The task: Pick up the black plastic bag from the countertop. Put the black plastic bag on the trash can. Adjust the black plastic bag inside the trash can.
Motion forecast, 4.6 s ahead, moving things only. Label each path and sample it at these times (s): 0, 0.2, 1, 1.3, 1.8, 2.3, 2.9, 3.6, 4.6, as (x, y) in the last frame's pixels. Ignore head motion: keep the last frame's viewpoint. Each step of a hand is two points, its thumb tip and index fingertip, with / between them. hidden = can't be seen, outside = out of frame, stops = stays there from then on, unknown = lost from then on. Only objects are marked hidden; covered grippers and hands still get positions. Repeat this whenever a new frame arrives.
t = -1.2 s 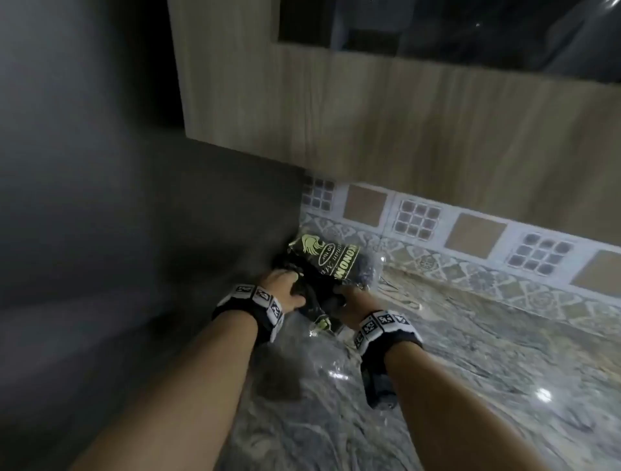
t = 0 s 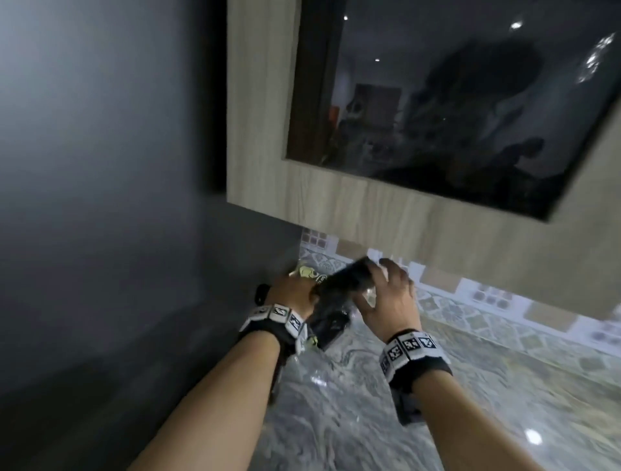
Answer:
black plastic bag: (340, 286) (292, 313) outside outside outside outside outside outside outside
left hand: (317, 293)/(314, 292) (285, 314)/(277, 318) (113, 382)/(92, 377) (83, 407)/(104, 359) outside outside outside outside outside
right hand: (356, 294)/(366, 266) (312, 325)/(328, 315) (132, 322)/(180, 332) (172, 394)/(162, 412) (251, 418)/(252, 399) outside outside outside outside

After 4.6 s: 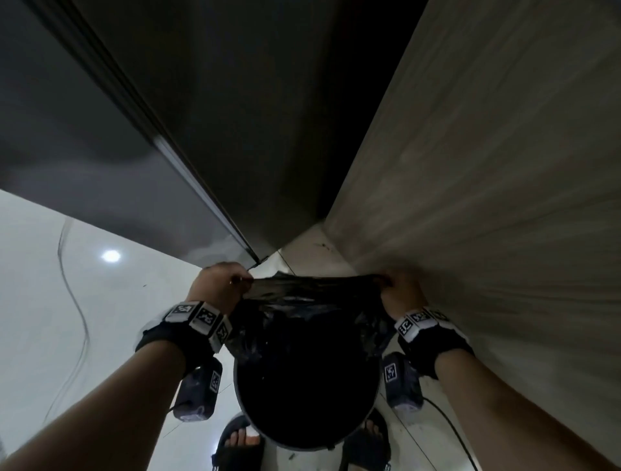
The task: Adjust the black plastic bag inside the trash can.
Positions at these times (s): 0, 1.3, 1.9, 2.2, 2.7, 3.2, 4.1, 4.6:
black plastic bag: (309, 316) (308, 334) (304, 331) (307, 333) (313, 337) (312, 347) (305, 344) (318, 345)
left hand: (245, 289)/(250, 286) (241, 361)/(252, 326) (217, 406)/(237, 399) (222, 354)/(230, 350) (272, 299)/(261, 274) (295, 287)/(295, 267) (307, 377)/(306, 311) (261, 340)/(262, 296)
right hand: (378, 282)/(370, 284) (371, 365)/(366, 346) (374, 396)/(370, 395) (398, 359)/(389, 364) (355, 301)/(372, 275) (346, 290)/(340, 264) (312, 355)/(309, 296) (377, 341)/(388, 300)

